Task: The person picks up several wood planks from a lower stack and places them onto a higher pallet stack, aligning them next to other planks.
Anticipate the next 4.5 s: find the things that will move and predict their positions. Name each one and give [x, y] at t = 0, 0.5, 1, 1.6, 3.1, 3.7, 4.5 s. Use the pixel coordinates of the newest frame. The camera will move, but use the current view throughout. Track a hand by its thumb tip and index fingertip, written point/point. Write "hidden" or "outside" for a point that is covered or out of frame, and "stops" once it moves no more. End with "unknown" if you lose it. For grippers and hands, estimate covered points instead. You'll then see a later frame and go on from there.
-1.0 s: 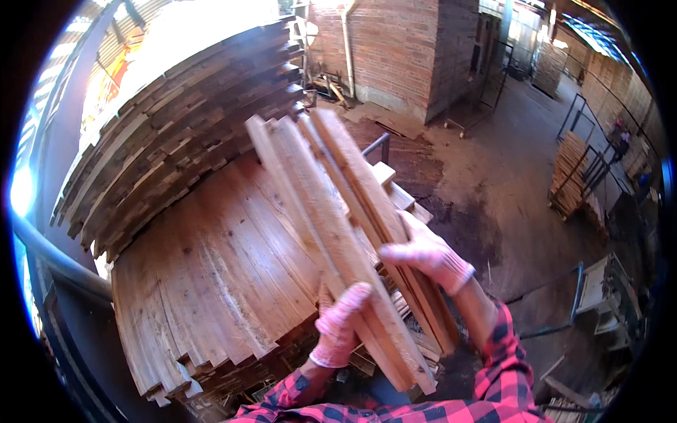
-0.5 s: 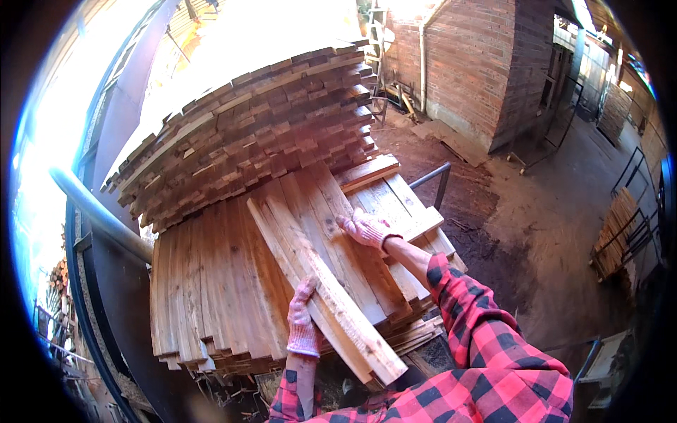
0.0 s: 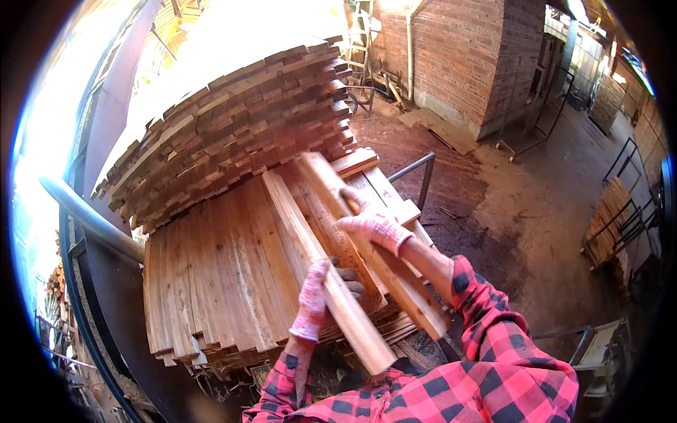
pale wood plank: [370, 243] [340, 228] [340, 228] [340, 228] [340, 228] [340, 228] hidden
thick wood plank: [323, 266] [318, 267] [360, 219] [362, 219] [362, 219] [362, 219] hidden
left hand: [318, 259]/[337, 262] [322, 259]/[338, 263] [403, 304]/[389, 269] [344, 329]/[337, 297] [211, 198]/[202, 173] [203, 164]/[186, 137] [440, 221]/[465, 195]
right hand: [336, 224]/[343, 190] [300, 222]/[314, 194] [338, 195]/[348, 179] [370, 286]/[378, 259] [370, 278]/[373, 262] [372, 279]/[374, 263] [355, 277]/[370, 256]

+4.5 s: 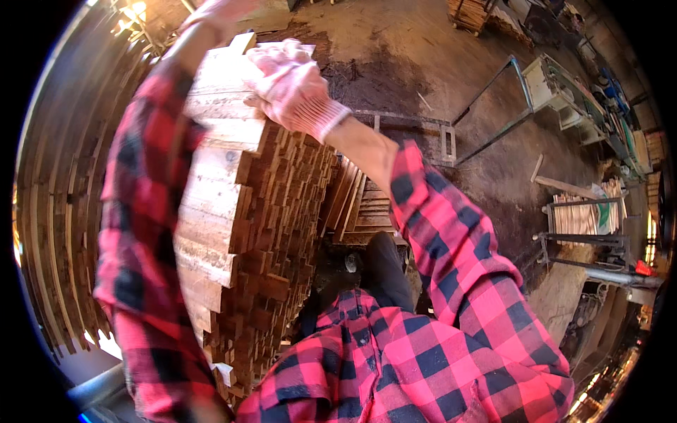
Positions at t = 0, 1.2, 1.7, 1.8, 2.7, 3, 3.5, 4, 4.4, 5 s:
light wood plank: hidden [372, 182] [385, 189] [391, 194] [416, 194] [443, 141] [369, 4] [239, 13] [231, 14] outside
knotty wood plank: hidden [363, 197] [376, 204] [381, 213] [397, 217] [412, 158] [348, 55] [272, 121] [260, 115] [264, 67]
pair of wood planks: hidden [355, 195] [364, 202] [368, 212] [383, 211] [397, 139] [305, 49] [220, 148] [223, 152] [211, 104]
left hand: outside [355, 209]/[349, 214] [364, 220]/[368, 226] [367, 230]/[372, 238] [391, 225]/[386, 220] [410, 185]/[394, 162] [356, 86]/[337, 79] [224, 155]/[227, 147] [209, 162]/[212, 155] [197, 114]/[203, 106]
right hand: [253, 102]/[251, 75] [363, 211]/[377, 215] [377, 234]/[394, 219] [381, 239]/[398, 225] [400, 230]/[406, 222] [410, 183]/[425, 158] [381, 74]/[372, 33] [245, 58]/[229, 43] [240, 57]/[231, 48] [214, 63]/[209, 66]

